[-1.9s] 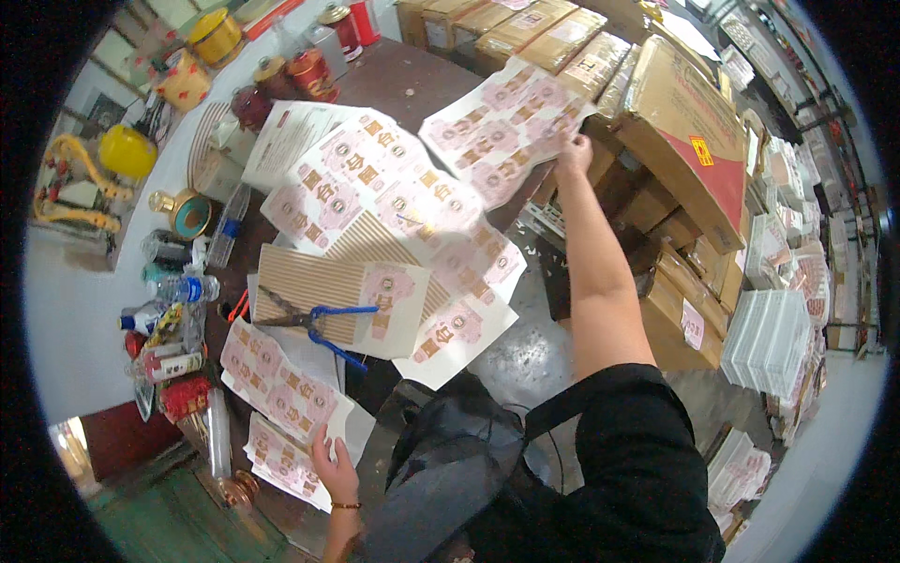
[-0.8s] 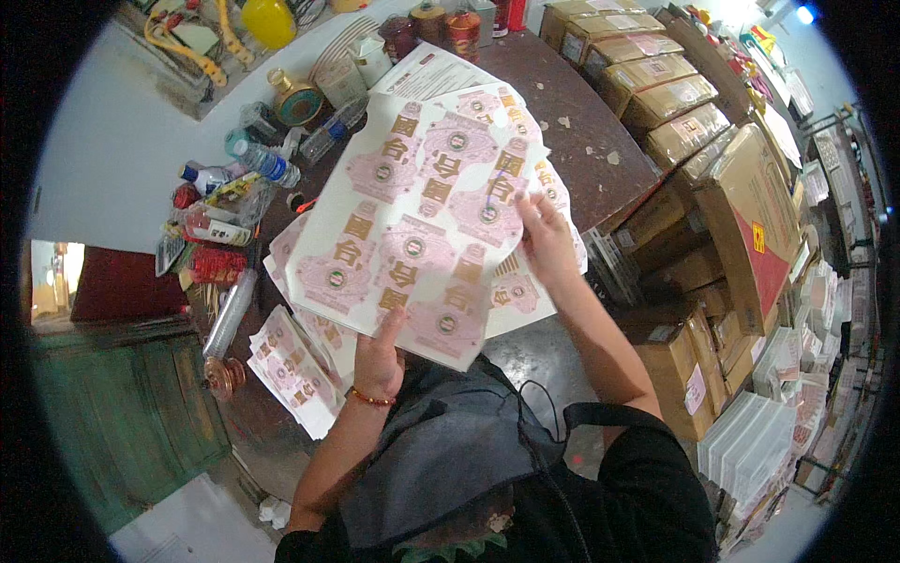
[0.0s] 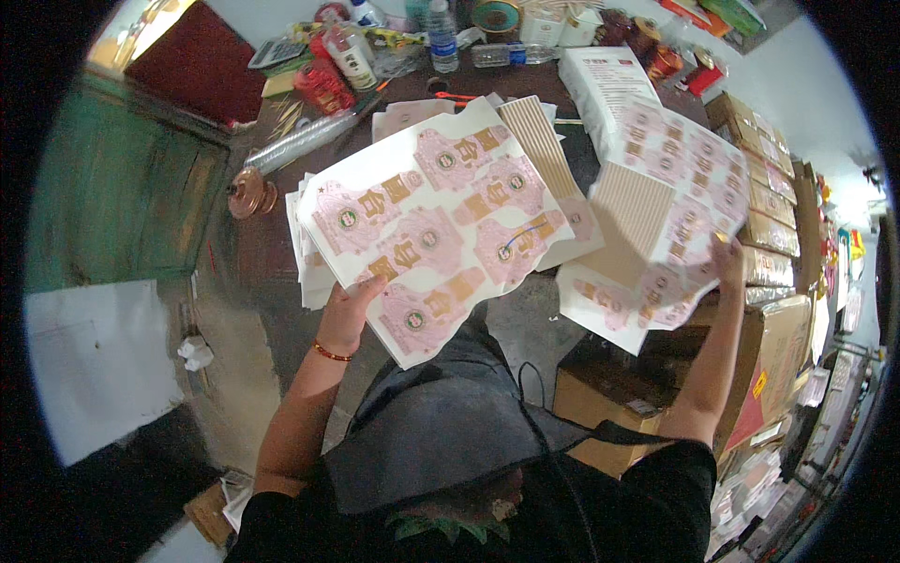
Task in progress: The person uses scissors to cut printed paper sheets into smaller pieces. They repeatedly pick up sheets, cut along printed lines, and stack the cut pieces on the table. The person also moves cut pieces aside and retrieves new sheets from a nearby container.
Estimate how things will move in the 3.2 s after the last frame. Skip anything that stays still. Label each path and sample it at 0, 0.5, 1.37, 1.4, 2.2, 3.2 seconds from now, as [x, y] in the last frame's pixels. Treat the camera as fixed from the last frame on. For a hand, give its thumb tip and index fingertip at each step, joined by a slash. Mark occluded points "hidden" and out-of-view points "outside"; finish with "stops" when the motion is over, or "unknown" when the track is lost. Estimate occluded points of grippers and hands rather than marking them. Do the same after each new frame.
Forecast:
pink and gold printed label sheets: [429, 222] [423, 220] [483, 285] [498, 291] [488, 337] [446, 185]
bunch of printed and striped scrap sheets: [654, 225] [750, 171] [377, 97] [375, 116] [377, 316] [429, 276]
left hand: [383, 278]/[384, 258] [390, 271]/[393, 257] [500, 296]/[498, 299] [511, 300]/[508, 303] [511, 335]/[511, 338] [451, 246]/[443, 243]
right hand: [716, 235]/[715, 235] [793, 162]/[787, 155] [381, 82]/[376, 85] [374, 101]/[372, 102] [375, 311]/[374, 313] [648, 94]/[648, 94]

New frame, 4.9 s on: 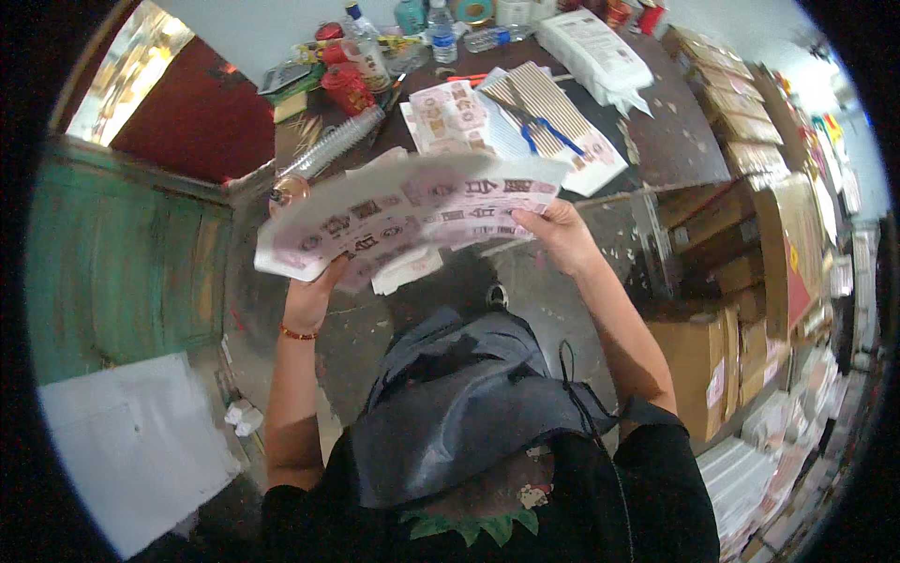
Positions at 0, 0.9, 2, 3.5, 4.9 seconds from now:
pink and gold printed label sheets: [415, 214] [397, 143] [407, 103] [489, 170] [380, 107]
blue-handled scissors: [529, 120] [527, 110] [634, 96] [627, 93] [486, 175]
left hand: [342, 257]/[337, 232] [343, 199]/[342, 184] [358, 156]/[365, 149] [398, 201]/[416, 185] [321, 162]/[323, 148]
right hand: [517, 216]/[506, 206] [532, 155]/[546, 125] [621, 118]/[618, 121] [594, 145]/[590, 131] [517, 239]/[509, 236]

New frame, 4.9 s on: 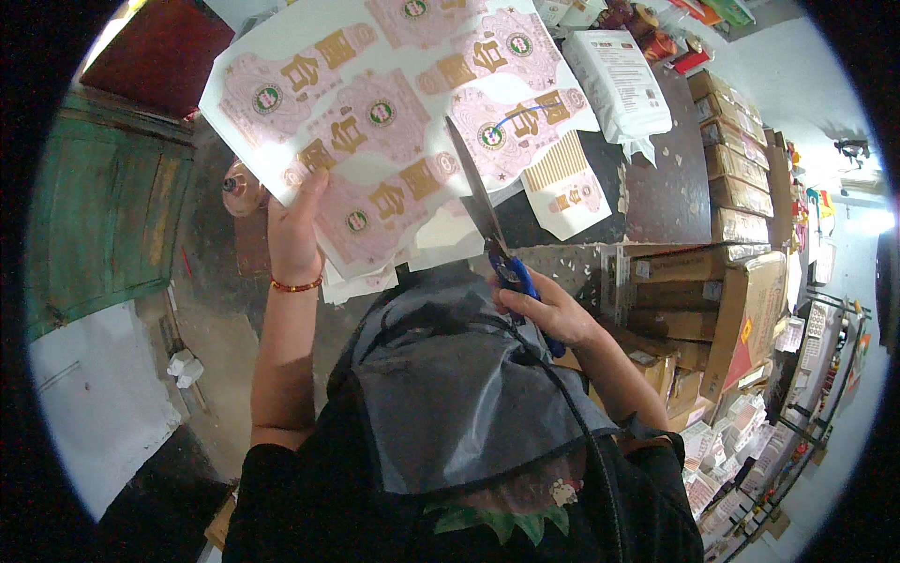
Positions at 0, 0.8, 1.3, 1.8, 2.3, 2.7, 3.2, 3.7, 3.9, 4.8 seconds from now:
pink and gold printed label sheets: [394, 120] [404, 111] [398, 113] [402, 111] [418, 117] [432, 133] [429, 134] [438, 157] [439, 165] [428, 211]
left hand: [317, 174]/[320, 152] [324, 164]/[328, 142] [319, 166]/[320, 141] [321, 166]/[323, 141] [336, 170]/[340, 145] [346, 177]/[353, 157] [350, 182]/[356, 158] [370, 194]/[380, 176] [375, 201]/[384, 181] [384, 241]/[392, 230]
right hand: [502, 296]/[492, 284] [490, 294]/[490, 292] [496, 288]/[502, 292] [492, 294]/[498, 302] [493, 285]/[499, 294] [494, 272]/[497, 286] [482, 269]/[489, 283] [483, 267]/[485, 284] [483, 269]/[486, 285] [469, 276]/[474, 288]

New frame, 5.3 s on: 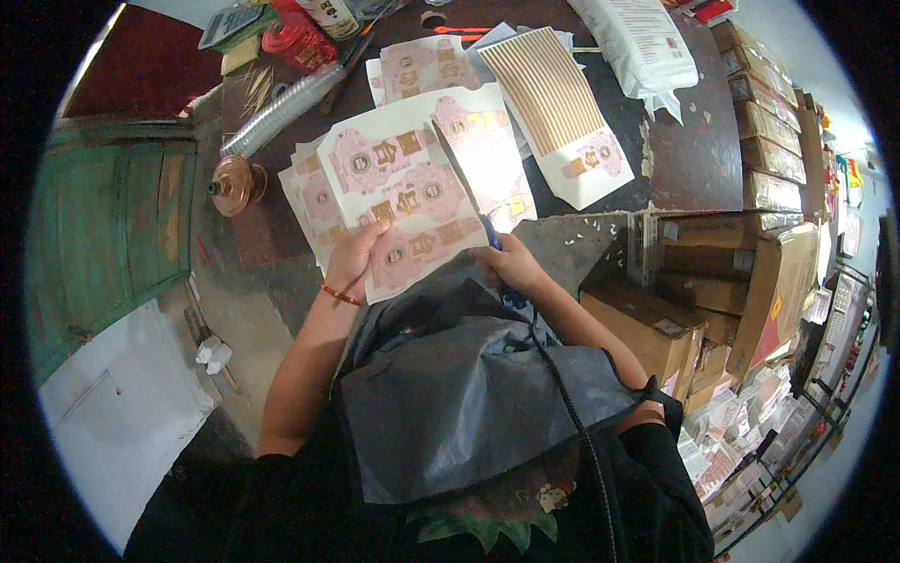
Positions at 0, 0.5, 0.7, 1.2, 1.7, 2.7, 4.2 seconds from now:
pink and gold printed label sheets: [426, 186] [433, 184] [430, 186] [429, 180] [426, 181] [409, 184] [341, 204]
blue-handled scissors: [488, 229] [488, 213] [488, 211] [487, 207] [482, 181] [469, 151] [636, 154]
left hand: [383, 224]/[390, 206] [390, 228]/[399, 209] [390, 227]/[401, 212] [388, 227]/[401, 223] [387, 227]/[395, 224] [390, 223]/[395, 214] [326, 224]/[326, 214]
right hand: [474, 252]/[475, 257] [481, 238]/[478, 250] [478, 240]/[476, 250] [474, 234]/[475, 242] [479, 212]/[480, 226] [472, 185]/[474, 197] [554, 150]/[568, 136]

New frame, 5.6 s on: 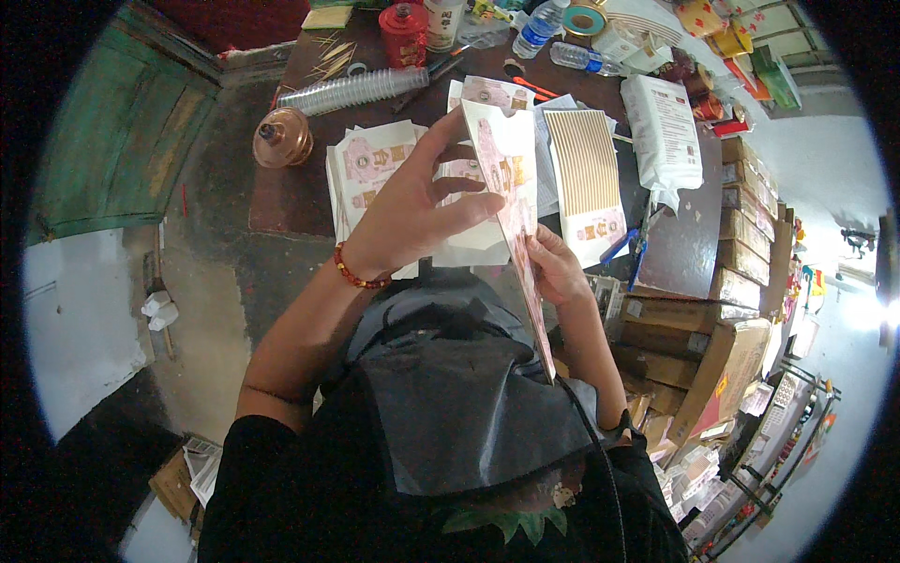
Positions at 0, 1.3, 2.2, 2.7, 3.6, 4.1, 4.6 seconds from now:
pink and gold printed label sheets: [374, 163] [374, 163] [374, 163] [374, 163] [384, 195] stops
cut label sheets with blue pen mark: [515, 211] [502, 202] [500, 202] [495, 198] [516, 179] [521, 172] [521, 172]
left hand: [496, 202]/[476, 116] [469, 211]/[451, 73] [476, 208]/[460, 76] [453, 161]/[444, 71] [363, 208]/[341, 195] [354, 206]/[335, 196] [343, 209]/[328, 200]
right hand: [532, 238]/[514, 230] [549, 215]/[534, 212] [534, 214]/[510, 204] [531, 205]/[510, 198] [547, 185]/[559, 178] [411, 220]/[427, 198] [411, 214]/[424, 197]

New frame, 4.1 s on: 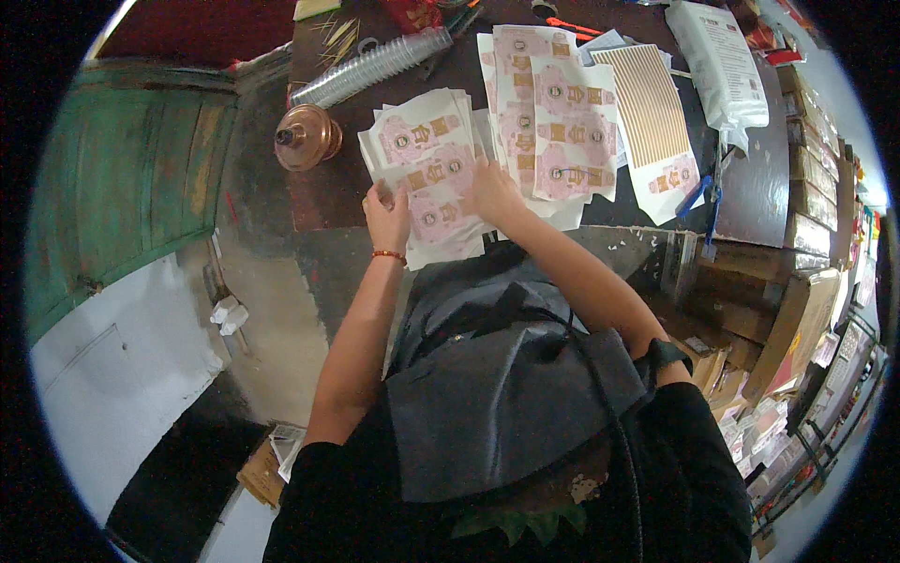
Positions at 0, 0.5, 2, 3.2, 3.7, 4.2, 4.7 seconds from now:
pink and gold printed label sheets: [429, 172] [432, 172] [527, 173] [346, 280] [325, 259] [343, 254] [402, 198]
stack of cut pink label sheets: hidden hidden hidden [447, 164] [488, 89] [432, 174] [446, 129]
left hand: [403, 188]/[381, 181] [391, 193]/[374, 186] [459, 183]/[470, 176] [321, 298]/[330, 281] [301, 285]/[307, 277] [319, 267]/[324, 258] [379, 203]/[384, 197]
right hand: [467, 192]/[480, 166] [465, 187]/[476, 166] [624, 165]/[595, 155] [479, 192]/[495, 179] [552, 113]/[554, 99] [467, 201]/[476, 196] [458, 189]/[468, 178]

